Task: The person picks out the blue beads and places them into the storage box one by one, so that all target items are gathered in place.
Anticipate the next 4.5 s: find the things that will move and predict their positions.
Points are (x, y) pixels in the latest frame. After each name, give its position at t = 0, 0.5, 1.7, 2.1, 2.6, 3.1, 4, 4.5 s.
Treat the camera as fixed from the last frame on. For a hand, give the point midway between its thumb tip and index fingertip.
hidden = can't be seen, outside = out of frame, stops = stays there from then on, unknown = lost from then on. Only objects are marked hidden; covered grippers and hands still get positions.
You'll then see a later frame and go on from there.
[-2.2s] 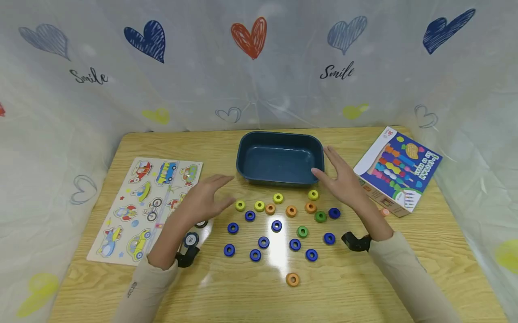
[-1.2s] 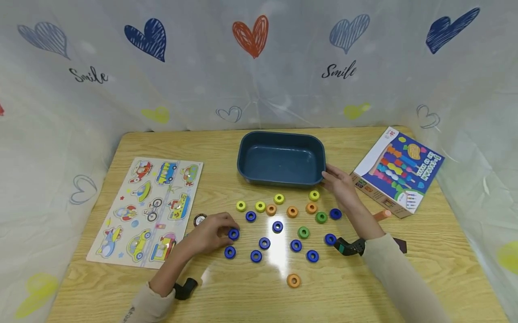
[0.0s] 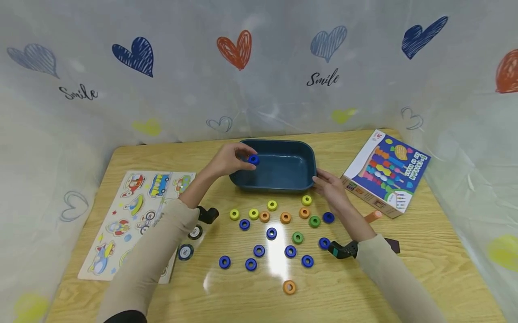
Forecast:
blue ring bead: (253, 160) (255, 165) (251, 179) stops
blue ring bead: (225, 262) (225, 262) (225, 262) (225, 262) (224, 259) (225, 209) (254, 157) (242, 171)
left hand: (254, 162) (254, 155) (224, 235) (223, 266) (223, 260) (225, 210) (254, 157) (248, 159)

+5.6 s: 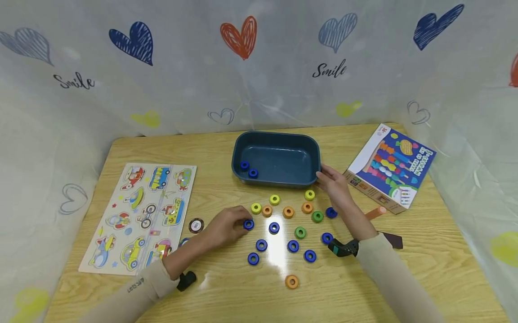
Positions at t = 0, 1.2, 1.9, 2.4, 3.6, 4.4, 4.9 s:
blue ring bead: (248, 224) (262, 159) (265, 168) stops
blue ring bead: (261, 245) (261, 245) (261, 245) (261, 245) (260, 247) (260, 164) (257, 154)
left hand: (249, 227) (262, 161) (257, 158) (256, 186) (264, 249) (262, 165) (258, 154)

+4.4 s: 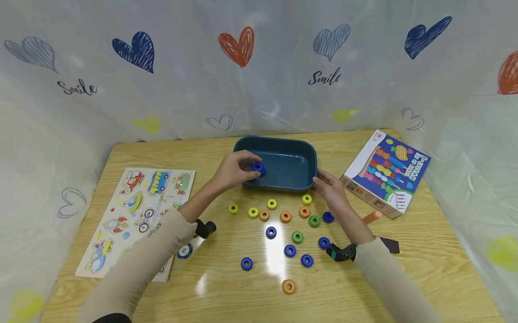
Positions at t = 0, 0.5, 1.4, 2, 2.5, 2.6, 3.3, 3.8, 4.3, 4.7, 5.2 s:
blue ring bead: (257, 168) (254, 159) (250, 151) stops
blue ring bead: (247, 264) (247, 264) (247, 264) (247, 263) (249, 256) (249, 246) (258, 167) (258, 157) (247, 160) stops
left hand: (259, 169) (256, 159) (250, 223) (250, 267) (250, 258) (250, 249) (259, 168) (259, 156) (258, 157) (263, 183) (274, 231)

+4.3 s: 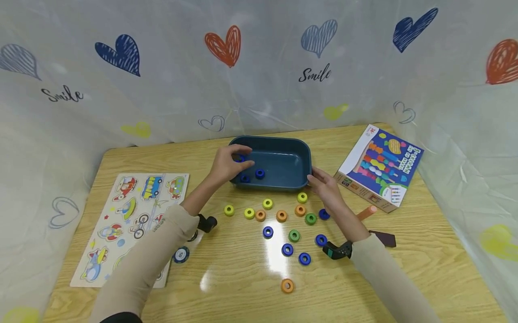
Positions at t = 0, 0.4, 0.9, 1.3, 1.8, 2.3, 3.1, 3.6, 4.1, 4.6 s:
blue ring bead: (268, 231) (268, 231) (268, 231) (273, 243) (275, 233) (264, 183) (254, 169) (288, 179) stops
left hand: (251, 158) (256, 183) (269, 231) (274, 245) (275, 236) (265, 184) (247, 161) (232, 149) (226, 160) (225, 160)
right hand: (308, 171) (308, 170) (307, 171) (308, 170) (308, 170) (308, 171) (308, 171) (308, 171) (311, 172) (319, 208)

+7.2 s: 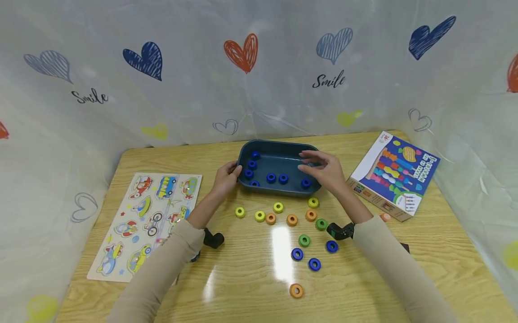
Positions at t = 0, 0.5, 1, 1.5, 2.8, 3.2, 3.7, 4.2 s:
blue ring bead: (332, 247) (332, 247) (332, 247) (330, 248) (289, 157) (286, 153) (274, 159) (274, 159)
right hand: (299, 159) (321, 194) (328, 239) (327, 247) (285, 157) (282, 153) (290, 151) (301, 165)

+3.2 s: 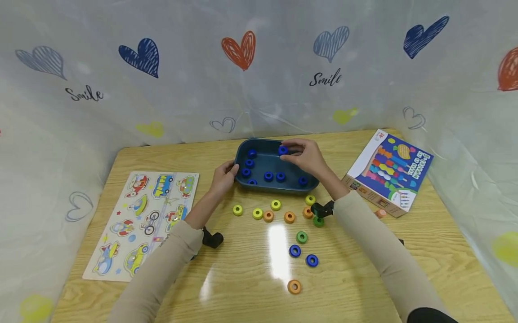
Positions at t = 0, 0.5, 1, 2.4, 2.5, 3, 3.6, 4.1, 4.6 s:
blue ring bead: (283, 151) (272, 157) stops
blue ring bead: (312, 260) (312, 260) (312, 260) (312, 260) (313, 258) (304, 208) (278, 167) (271, 164) (266, 164)
right hand: (279, 151) (287, 149) (299, 163) (308, 260) (309, 259) (301, 209) (275, 166) (273, 162) (283, 176)

